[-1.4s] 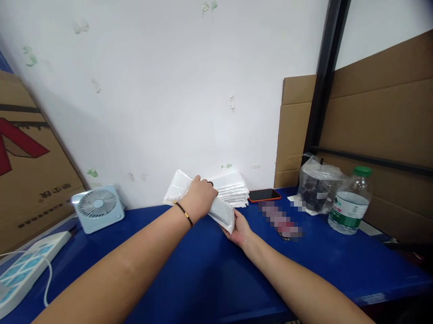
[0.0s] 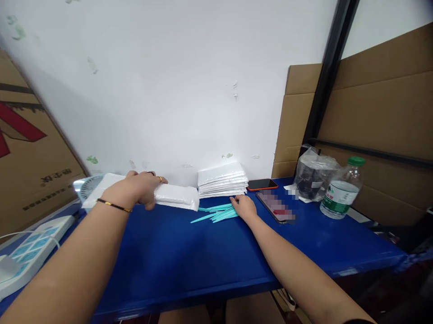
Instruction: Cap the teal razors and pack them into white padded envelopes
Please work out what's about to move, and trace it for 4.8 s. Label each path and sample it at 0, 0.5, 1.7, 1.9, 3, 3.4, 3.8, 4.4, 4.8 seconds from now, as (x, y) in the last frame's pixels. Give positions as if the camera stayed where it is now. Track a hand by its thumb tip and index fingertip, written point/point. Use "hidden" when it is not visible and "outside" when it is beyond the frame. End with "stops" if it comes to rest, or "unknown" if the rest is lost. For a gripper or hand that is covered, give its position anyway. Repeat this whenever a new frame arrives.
white padded envelope: (143, 193) (153, 216) stops
teal razor: hidden hidden hidden hidden (219, 217) (218, 216) (208, 206) hidden hidden
left hand: (147, 204)/(166, 187) (181, 220)/(179, 202) (210, 209)/(210, 211) (207, 208)/(208, 210) (204, 206)/(203, 208) (216, 216)/(213, 217) (205, 209)/(205, 206) (203, 208)/(202, 210) (205, 221)/(203, 222)
right hand: (231, 198)/(234, 204) (226, 201)/(229, 208) (231, 206)/(232, 207) (230, 203)/(233, 207) (235, 205)/(237, 204) (233, 216)/(236, 214) (236, 204)/(239, 203) (237, 206)/(239, 206) (228, 213)/(230, 213)

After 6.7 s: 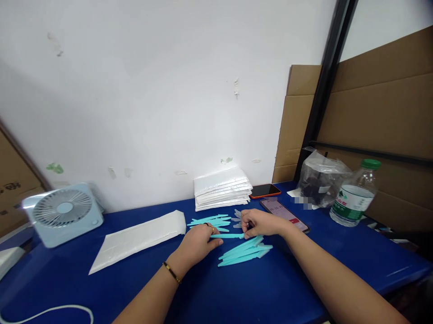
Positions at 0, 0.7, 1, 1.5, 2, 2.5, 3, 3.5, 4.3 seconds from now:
teal razor: (228, 236) (211, 223) hidden hidden hidden hidden hidden hidden hidden
teal razor: hidden (240, 246) (234, 246) (216, 224) hidden hidden hidden hidden hidden
teal razor: hidden hidden hidden (231, 252) (228, 241) (218, 231) hidden hidden hidden
teal razor: hidden hidden hidden hidden hidden hidden (228, 235) (213, 222) hidden
left hand: (223, 239)/(219, 239) (206, 229)/(208, 217) (206, 223)/(210, 217) (210, 223)/(210, 227) (225, 245)/(221, 245) (215, 234)/(213, 230) (220, 236)/(216, 241) (209, 226)/(208, 223) (225, 243)/(219, 236)
right hand: (246, 239)/(246, 234) (262, 243)/(257, 235) (256, 243)/(252, 238) (242, 219)/(242, 218) (246, 245)/(245, 239) (259, 248)/(257, 242) (245, 236)/(246, 233) (243, 220)/(244, 218) (251, 230)/(251, 228)

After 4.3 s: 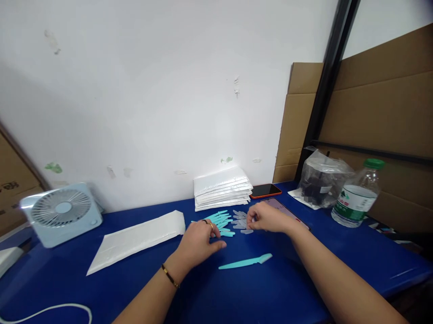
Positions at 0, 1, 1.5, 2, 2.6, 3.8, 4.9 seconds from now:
teal razor: hidden hidden hidden (220, 229) (221, 224) (214, 221) (214, 221)
clear razor cap: hidden hidden (246, 211) (244, 205) (235, 220) hidden hidden
left hand: (225, 244)/(218, 237) (223, 243)/(219, 220) (217, 237)/(217, 240) (212, 231)/(211, 233) (212, 226)/(210, 229) (201, 227)/(204, 230) (217, 241)/(216, 242)
right hand: (251, 231)/(252, 229) (247, 211)/(242, 211) (251, 213)/(245, 213) (244, 209)/(241, 206) (236, 222)/(231, 220) (237, 218)/(237, 218) (241, 210)/(235, 209)

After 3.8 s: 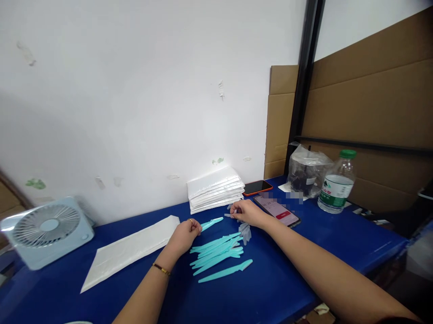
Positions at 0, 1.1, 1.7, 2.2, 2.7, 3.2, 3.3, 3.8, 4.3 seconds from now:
left hand: (197, 229)/(200, 232) (214, 241)/(213, 242) (203, 224)/(203, 228) (205, 223)/(206, 227) (204, 223)/(205, 226) (207, 225)/(207, 224) (210, 229)/(209, 225) (211, 231)/(209, 236) (208, 228)/(207, 231)

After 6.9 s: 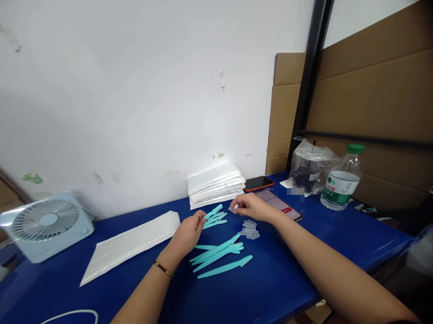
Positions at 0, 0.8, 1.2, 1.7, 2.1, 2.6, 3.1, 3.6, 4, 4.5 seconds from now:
clear razor cap: hidden hidden hidden hidden hidden (244, 226) (233, 220) (232, 220) (226, 222) hidden
left hand: (206, 218)/(205, 224) (211, 223)/(207, 226) (220, 241)/(217, 235) (212, 227)/(211, 231) (212, 226)/(212, 230) (214, 242)/(213, 240) (209, 228)/(208, 231) (209, 228)/(208, 229) (209, 227)/(209, 229) (226, 259)/(220, 249)
right hand: (234, 211)/(232, 210) (227, 212)/(220, 211) (252, 224)/(249, 222) (240, 217)/(238, 213) (230, 221)/(229, 214) (248, 224)/(248, 222) (239, 219)/(238, 220) (236, 220)/(235, 221) (231, 222)/(230, 223) (250, 229)/(248, 227)

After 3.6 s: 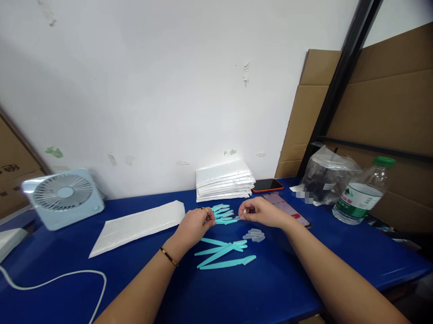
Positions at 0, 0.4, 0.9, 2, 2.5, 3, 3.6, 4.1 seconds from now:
teal razor: hidden hidden hidden (216, 248) (218, 246) (225, 225) (224, 216) (223, 217)
clear razor cap: hidden hidden hidden hidden hidden (245, 218) (239, 209) (234, 212)
left hand: (214, 222)/(213, 223) (215, 221)/(214, 223) (230, 255)/(224, 244) (215, 217)/(214, 220) (222, 238)/(219, 232) (221, 228)/(219, 231) (218, 217)/(214, 224) (217, 217)/(215, 222)
right hand: (243, 218)/(241, 219) (238, 219)/(237, 220) (256, 229)/(254, 227) (238, 214)/(237, 210) (250, 221)/(250, 220) (247, 220)/(248, 220) (241, 212)/(241, 215) (239, 216)/(236, 217)

